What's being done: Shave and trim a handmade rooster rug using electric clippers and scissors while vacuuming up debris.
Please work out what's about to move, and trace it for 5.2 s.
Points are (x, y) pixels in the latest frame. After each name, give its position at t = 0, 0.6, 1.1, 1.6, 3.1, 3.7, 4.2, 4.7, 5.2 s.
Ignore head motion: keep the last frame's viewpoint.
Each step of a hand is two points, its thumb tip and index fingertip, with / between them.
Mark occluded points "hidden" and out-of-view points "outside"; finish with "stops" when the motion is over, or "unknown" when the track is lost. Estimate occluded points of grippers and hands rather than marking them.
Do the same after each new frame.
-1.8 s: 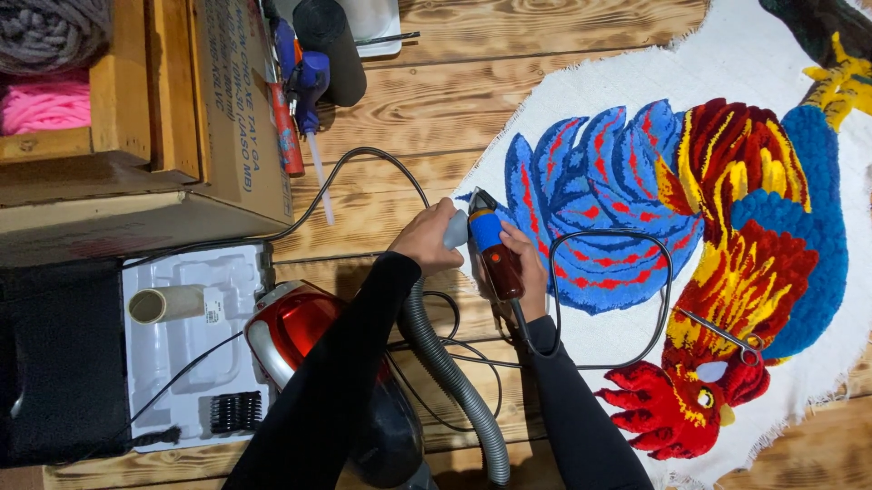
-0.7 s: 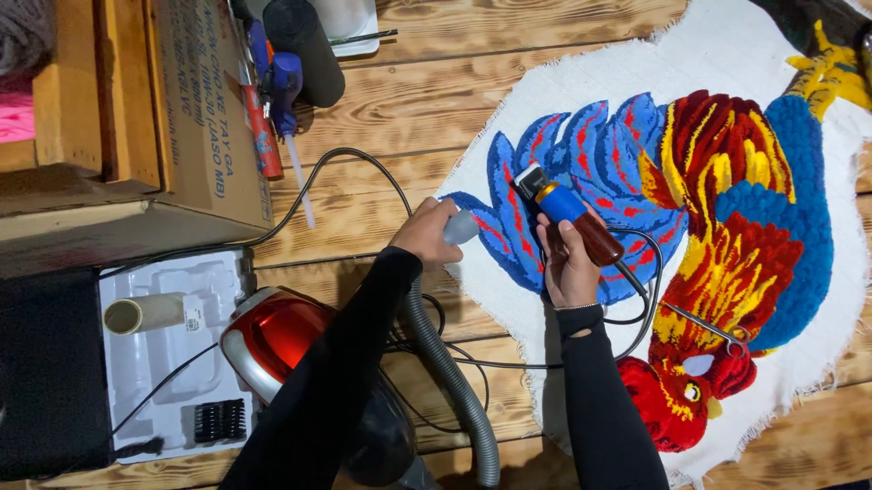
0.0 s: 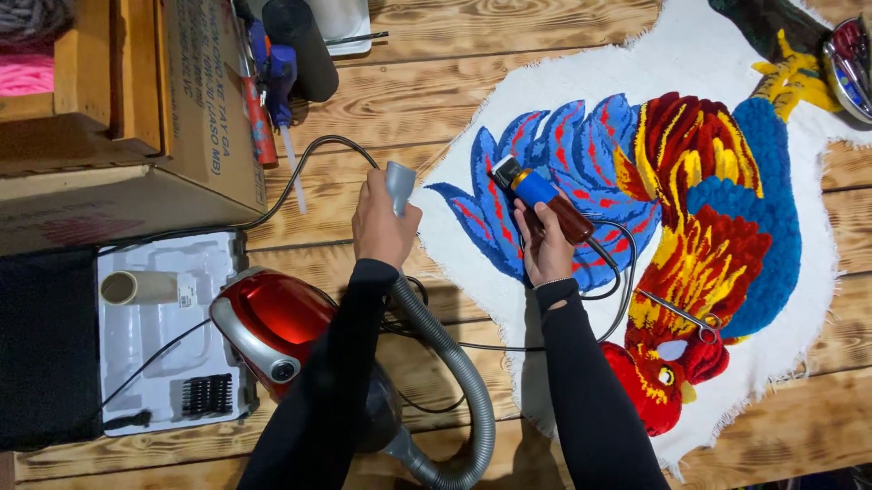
red and blue electric clippers: (544, 199) (535, 202) (535, 200) (511, 133) (563, 131) (554, 163) (580, 124) (598, 57) (603, 77)
grey vacuum hose with nozzle: (398, 193) (406, 214) (396, 184) (406, 183) (426, 221) (501, 218) (497, 213) (455, 215) (452, 219)
left hand: (411, 205)/(386, 179) (421, 231)/(401, 204) (415, 196)/(385, 171) (423, 199)/(393, 171) (437, 236)/(419, 210) (503, 243)/(497, 196) (504, 237)/(493, 195) (467, 233)/(447, 209) (461, 238)/(445, 217)
right hand: (540, 206)/(552, 188) (544, 208)/(542, 197) (540, 200)/(537, 198) (503, 129)/(513, 116) (556, 107)/(558, 120) (562, 132)/(549, 146) (595, 94)/(583, 112) (616, 31)/(612, 50) (638, 107)/(625, 114)

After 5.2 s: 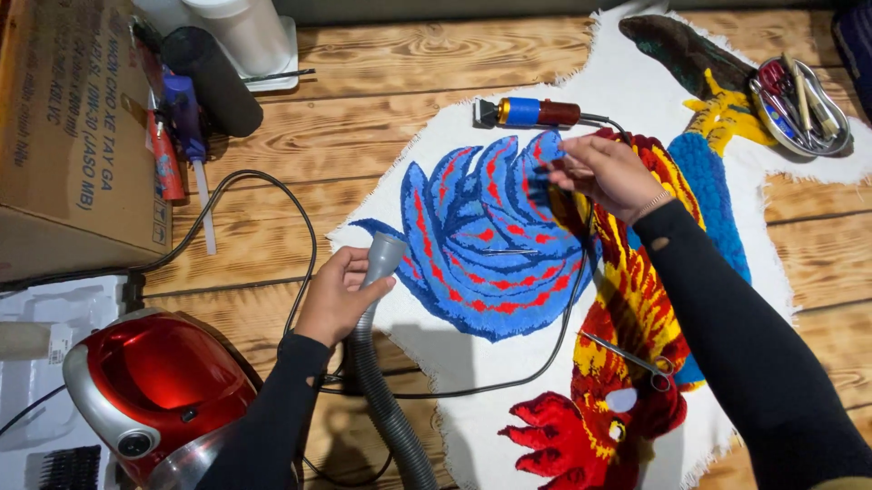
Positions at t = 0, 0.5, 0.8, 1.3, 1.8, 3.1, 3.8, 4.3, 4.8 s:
metal scissors: (635, 361) (648, 370) (643, 371) (602, 382) (453, 365) (447, 354) (441, 351) (436, 349) (434, 349)
grey vacuum hose with nozzle: (383, 261) (391, 290) (382, 305) (392, 316) (386, 310) stops
left hand: (391, 282)/(377, 259) (393, 318)/(385, 276) (382, 332)/(368, 300) (384, 342)/(380, 312) (376, 332)/(373, 307) (373, 327)/(374, 301) stops
right hand: (571, 144)/(561, 152) (675, 396)/(677, 372) (674, 408)/(677, 372) (601, 410)/(624, 397) (458, 398)/(493, 381) (448, 382)/(478, 372) (438, 376)/(471, 369) stops

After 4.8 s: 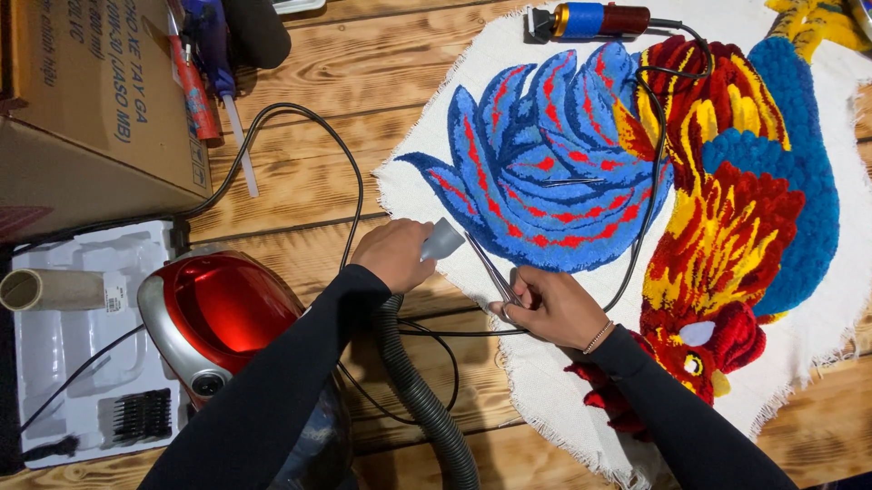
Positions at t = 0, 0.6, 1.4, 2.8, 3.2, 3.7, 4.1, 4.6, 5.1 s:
metal scissors: (497, 278) (500, 280) (538, 221) (479, 274) (478, 269) (479, 276) (477, 269) (481, 274) (473, 265)
grey vacuum hose with nozzle: (440, 241) (440, 242) (458, 246) (414, 222) stops
left hand: (427, 263)/(425, 235) (426, 264)/(427, 230) (445, 266)/(455, 236) (404, 243)/(405, 203) (407, 246)/(415, 215) (408, 243)/(416, 210) (410, 243)/(417, 210) (410, 242)/(416, 211) (406, 242)/(410, 212)
right hand: (494, 307)/(528, 305) (496, 311)/(533, 306) (531, 257)/(557, 254) (482, 305)/(506, 294) (480, 300)/(507, 293) (479, 308)/(508, 299) (478, 301)/(506, 293) (479, 304)/(511, 298) (470, 295)/(502, 288)

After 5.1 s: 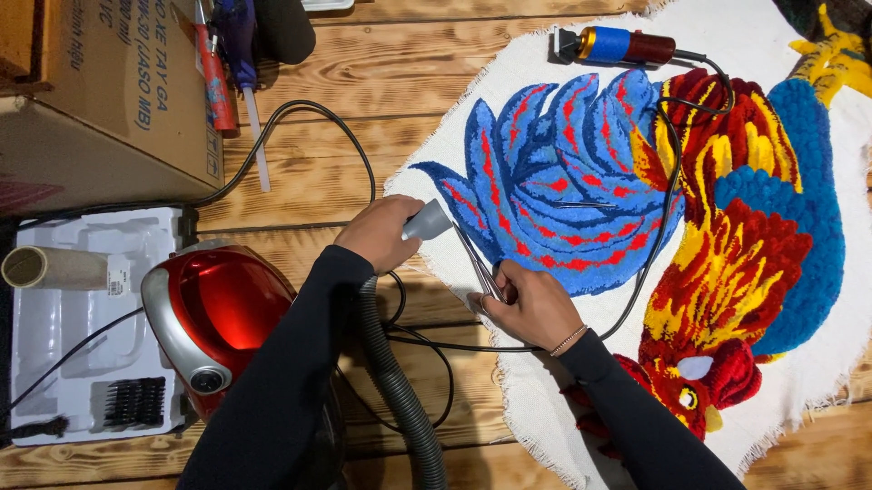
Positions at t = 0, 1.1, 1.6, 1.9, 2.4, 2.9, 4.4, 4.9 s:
metal scissors: (481, 269) (475, 270) (471, 265) (472, 264) (469, 263) (469, 261) (525, 198) (522, 199)
grey vacuum hose with nozzle: (426, 222) (425, 225) (425, 225) (426, 226) (426, 228) (427, 227) (406, 197) (377, 196)
left hand: (416, 241)/(422, 211) (415, 244)/(422, 214) (414, 245)/(422, 217) (414, 246)/(422, 217) (415, 247)/(422, 219) (415, 246)/(422, 219) (397, 218)/(401, 192) (385, 222)/(358, 176)
right hand: (475, 299)/(508, 295) (472, 300)/(504, 299) (471, 291)/(498, 291) (476, 289)/(495, 289) (472, 291)/(493, 291) (474, 292)/(494, 289) (513, 220)/(527, 228) (512, 222)/(525, 231)

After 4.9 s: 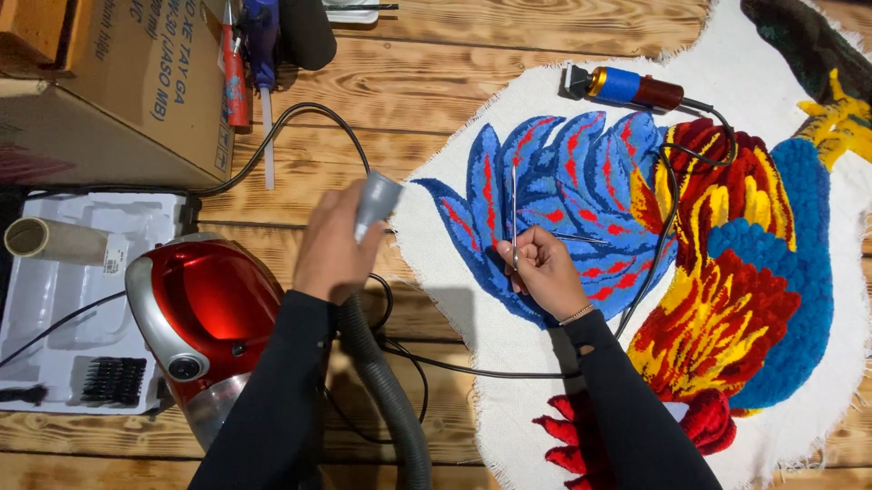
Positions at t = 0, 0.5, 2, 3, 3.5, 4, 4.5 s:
metal scissors: (515, 225) (523, 220) (553, 213) (517, 330) stops
grey vacuum hose with nozzle: (375, 206) (367, 209) (454, 292) (447, 286) stops
left hand: (379, 231)/(359, 184) (366, 229)/(343, 193) (449, 311)/(461, 271) (443, 303)/(443, 265) stops
right hand: (502, 246)/(514, 256) (515, 240)/(517, 252) (553, 231)/(534, 241) (517, 365)/(545, 350) (516, 361)/(546, 356) (528, 357)/(550, 356) (514, 362)/(545, 356)

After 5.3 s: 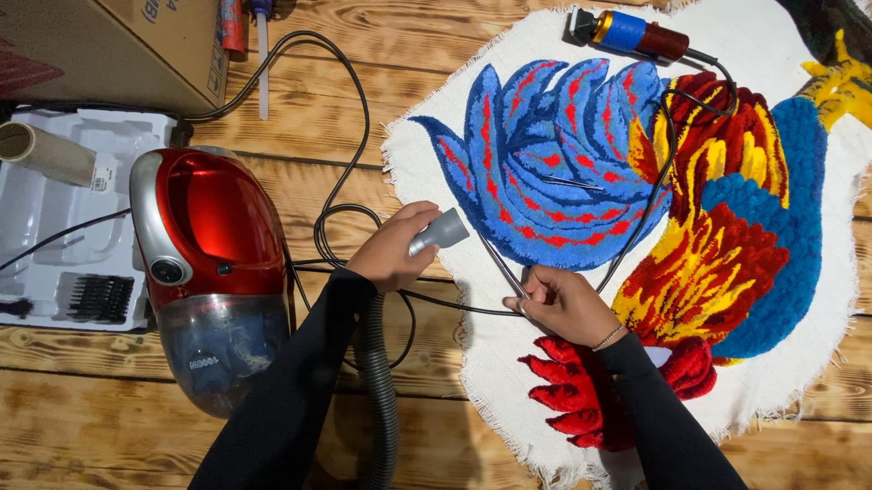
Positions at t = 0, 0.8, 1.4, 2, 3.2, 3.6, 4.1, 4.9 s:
right hand: (510, 304)/(537, 303) (509, 303)/(538, 300) (506, 302)/(535, 300) (495, 303)/(527, 301) (492, 302)/(525, 301) (490, 298)/(522, 298) (494, 300)/(522, 301) (487, 304)/(521, 304)

